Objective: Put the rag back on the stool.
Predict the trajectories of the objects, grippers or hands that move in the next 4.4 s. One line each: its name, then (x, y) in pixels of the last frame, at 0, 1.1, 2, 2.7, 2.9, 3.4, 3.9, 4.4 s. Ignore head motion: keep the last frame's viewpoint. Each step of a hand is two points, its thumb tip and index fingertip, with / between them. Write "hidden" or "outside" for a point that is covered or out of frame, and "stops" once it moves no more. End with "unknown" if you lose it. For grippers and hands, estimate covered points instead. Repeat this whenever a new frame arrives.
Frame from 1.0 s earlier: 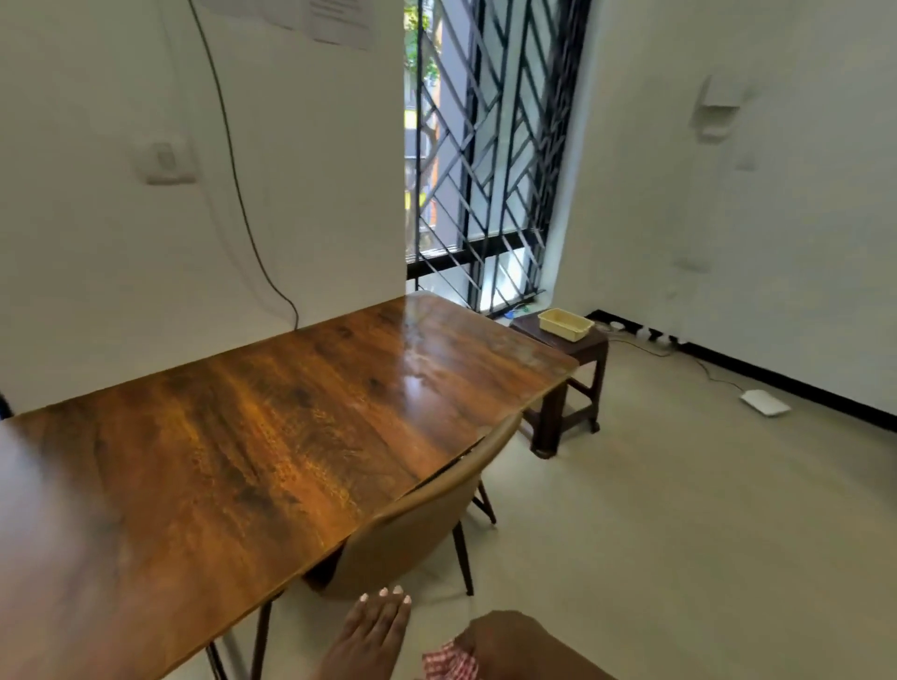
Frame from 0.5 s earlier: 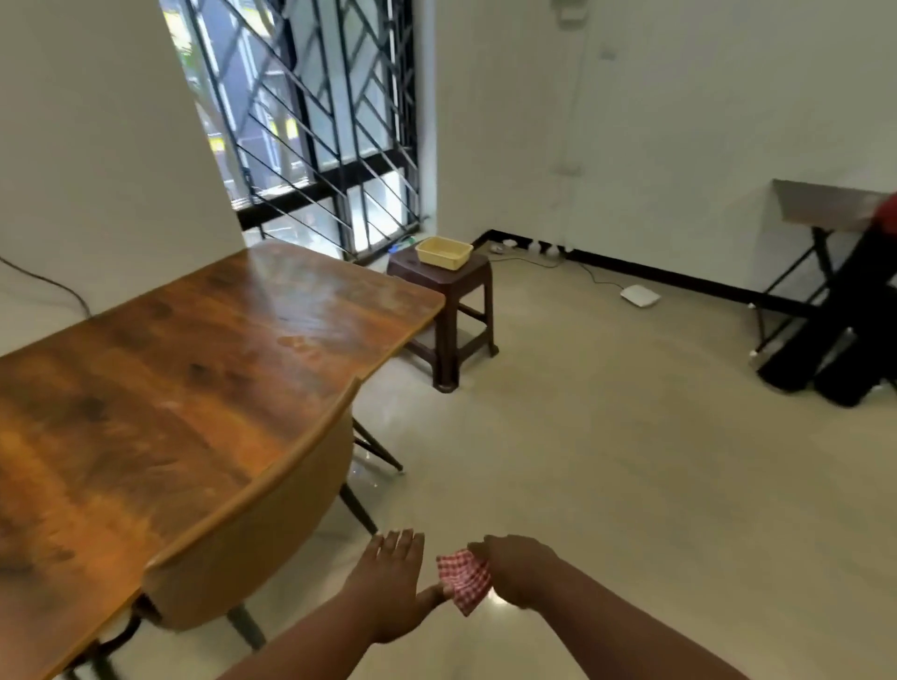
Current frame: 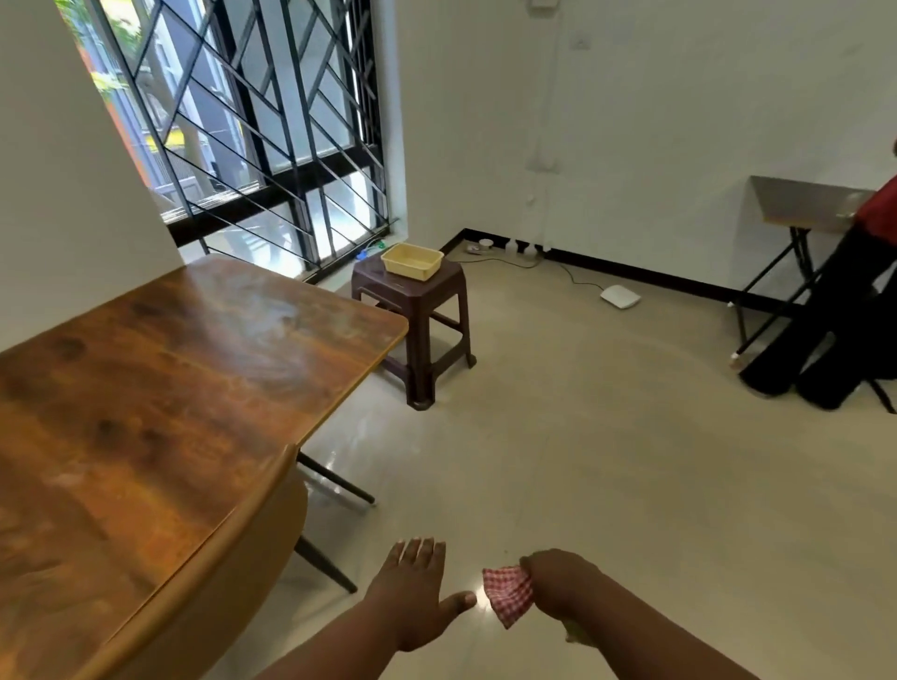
red and white checkered rag: (509, 593) (501, 362) (457, 267) (438, 242) (441, 240) (412, 234) (406, 252) (407, 254)
left hand: (472, 592)/(438, 535) (504, 366)/(496, 336) (452, 269)/(453, 265) (430, 246)/(411, 242) (421, 249)/(403, 248) (402, 255)/(390, 260) (401, 265)/(390, 273) (405, 263)/(395, 270)
right hand: (535, 582)/(526, 574) (513, 358)/(503, 355) (478, 269)/(449, 264) (448, 239)/(444, 248) (437, 235)/(437, 240) (412, 236)/(411, 236) (409, 258)/(410, 252) (412, 261)/(405, 258)

